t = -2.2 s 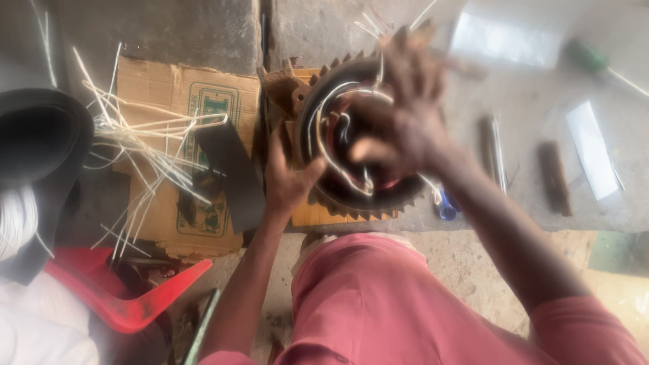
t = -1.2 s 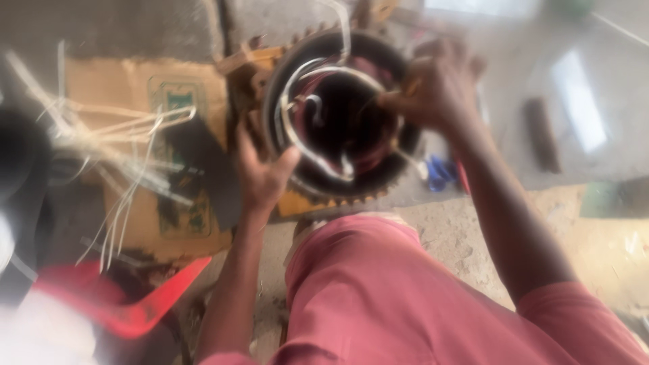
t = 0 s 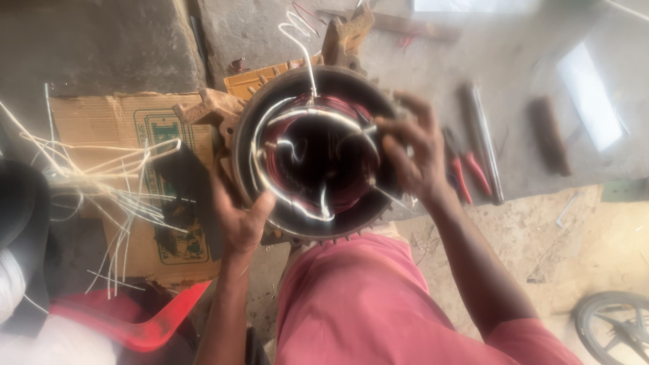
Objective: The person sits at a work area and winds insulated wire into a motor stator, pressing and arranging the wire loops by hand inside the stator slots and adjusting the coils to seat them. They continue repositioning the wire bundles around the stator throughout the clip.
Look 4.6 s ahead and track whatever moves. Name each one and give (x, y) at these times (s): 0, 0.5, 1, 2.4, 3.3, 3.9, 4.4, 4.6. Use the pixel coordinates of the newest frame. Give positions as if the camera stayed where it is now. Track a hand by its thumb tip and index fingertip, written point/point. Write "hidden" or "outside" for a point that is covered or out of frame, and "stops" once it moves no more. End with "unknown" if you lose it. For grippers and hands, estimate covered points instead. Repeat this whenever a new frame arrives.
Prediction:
finned motor stator with wire windings: (318, 150) (329, 141) (329, 135) (327, 132) (325, 140) (325, 144) (332, 135) (330, 132)
left hand: (270, 194)/(236, 146) (277, 185)/(239, 142) (282, 174)/(233, 133) (282, 174)/(234, 131) (283, 175)/(239, 132) (277, 180)/(244, 136) (281, 177)/(234, 136) (282, 176)/(240, 132)
right hand: (389, 141)/(381, 127) (399, 128)/(396, 125) (297, 242)/(298, 183) (300, 232)/(299, 177) (286, 194)/(287, 126) (421, 93)/(393, 97) (376, 123)/(383, 83) (372, 124)/(385, 63)

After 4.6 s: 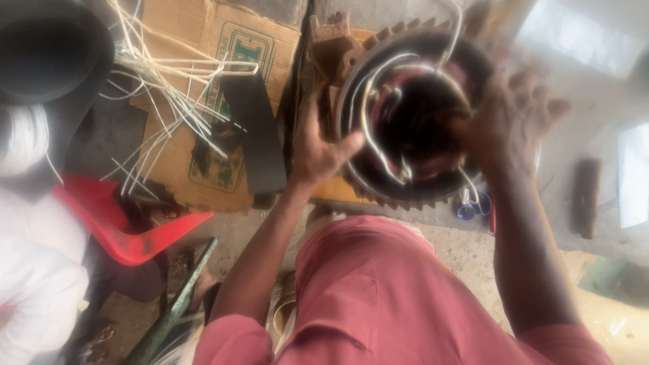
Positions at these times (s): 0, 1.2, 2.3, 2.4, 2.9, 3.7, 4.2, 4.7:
right hand: (451, 122)/(492, 70) (347, 194)/(366, 150) (427, 112)/(420, 63) (435, 98)/(426, 62) (441, 76)/(427, 63) (346, 204)/(362, 145) (355, 176)/(368, 123) (431, 106)/(418, 62)

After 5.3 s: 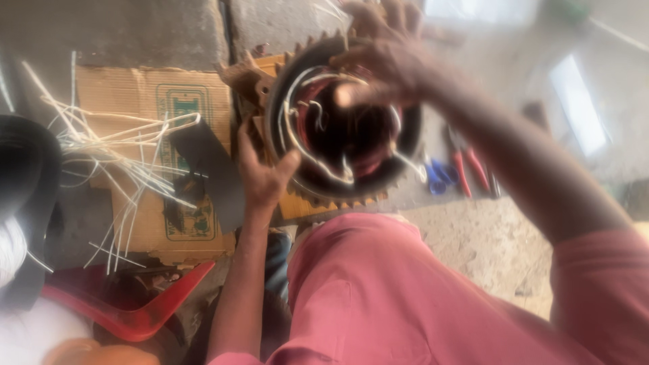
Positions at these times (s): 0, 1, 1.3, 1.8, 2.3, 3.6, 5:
finned motor stator with wire windings: (344, 120) (345, 110) (346, 115) (346, 117) (344, 117) (351, 105) (342, 121)
left hand: (293, 151)/(257, 110) (300, 147)/(254, 108) (300, 147)/(256, 108) (295, 152)/(253, 111) (295, 153)/(255, 111) (308, 146)/(261, 106) (294, 157)/(258, 114)
right hand: (349, 99)/(342, 65) (308, 206)/(306, 149) (316, 155)/(310, 94) (348, 61)/(342, 65) (410, 89)/(409, 87) (312, 185)/(320, 148) (406, 93)/(406, 91)

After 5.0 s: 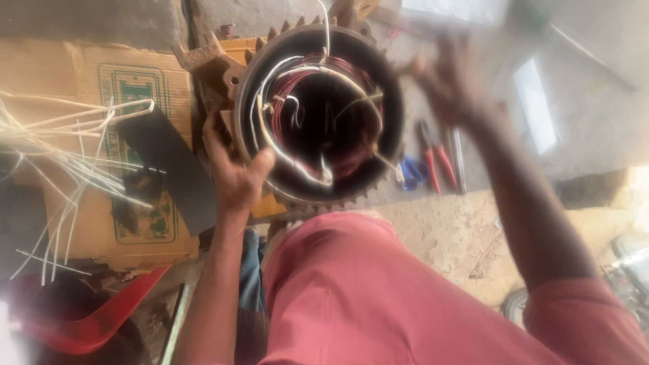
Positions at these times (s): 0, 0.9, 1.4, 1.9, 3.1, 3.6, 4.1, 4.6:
finned motor stator with wire windings: (318, 115) (332, 104) (329, 111) (323, 115) (316, 118) (322, 114) (326, 110) (323, 109)
left hand: (265, 153)/(223, 102) (279, 140)/(226, 93) (281, 143)/(231, 98) (270, 86)/(227, 38) (321, 67)/(302, 27) unknown
right hand: (388, 87)/(386, 84) (368, 103)/(391, 69) (299, 160)/(295, 99) (353, 101)/(340, 65) (408, 126)/(376, 97) (362, 182)/(368, 127) (361, 176)/(373, 123) (291, 195)/(324, 177)

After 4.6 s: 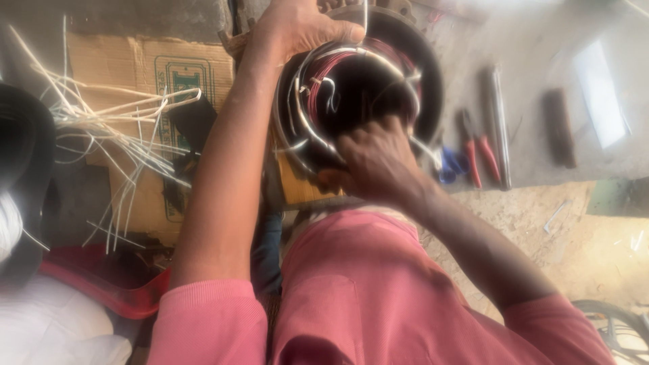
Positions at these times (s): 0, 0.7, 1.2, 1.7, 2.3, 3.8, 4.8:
finned motor stator with wire windings: (357, 96) (351, 103) (351, 99) (350, 90) (342, 88) (340, 78) (354, 83)
right hand: (322, 181)/(355, 165) (433, 80)/(407, 69) (428, 113)/(416, 107) (415, 132)/(399, 123) (380, 124)/(380, 122) (394, 106)/(389, 110) (408, 102)/(399, 104)

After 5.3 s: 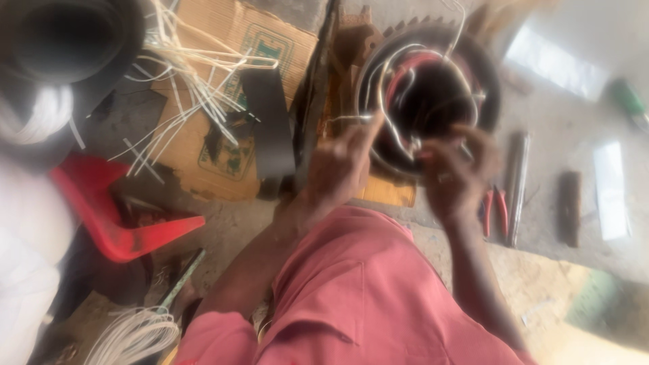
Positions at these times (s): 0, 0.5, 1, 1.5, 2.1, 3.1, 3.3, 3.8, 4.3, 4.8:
finned motor stator with wire windings: (428, 101) (433, 100) (436, 101) (436, 111) (431, 115) (426, 101) stops
left hand: (367, 136)/(375, 111) (380, 126)/(374, 115) (382, 134)/(378, 126) (385, 133)/(379, 132) (375, 134)/(370, 134) (366, 119)/(365, 116) (368, 116)/(367, 110) (373, 121)/(373, 114) (372, 122)/(371, 115) (372, 126)/(369, 120)
right hand: (428, 146)/(426, 148) (386, 142)/(388, 137) (382, 149)/(394, 147) (422, 108)/(415, 90) (472, 67)/(457, 65) (473, 102)/(475, 103) (385, 147)/(389, 133) (373, 155)/(388, 135) (376, 159)/(385, 133) (371, 160)/(384, 136)

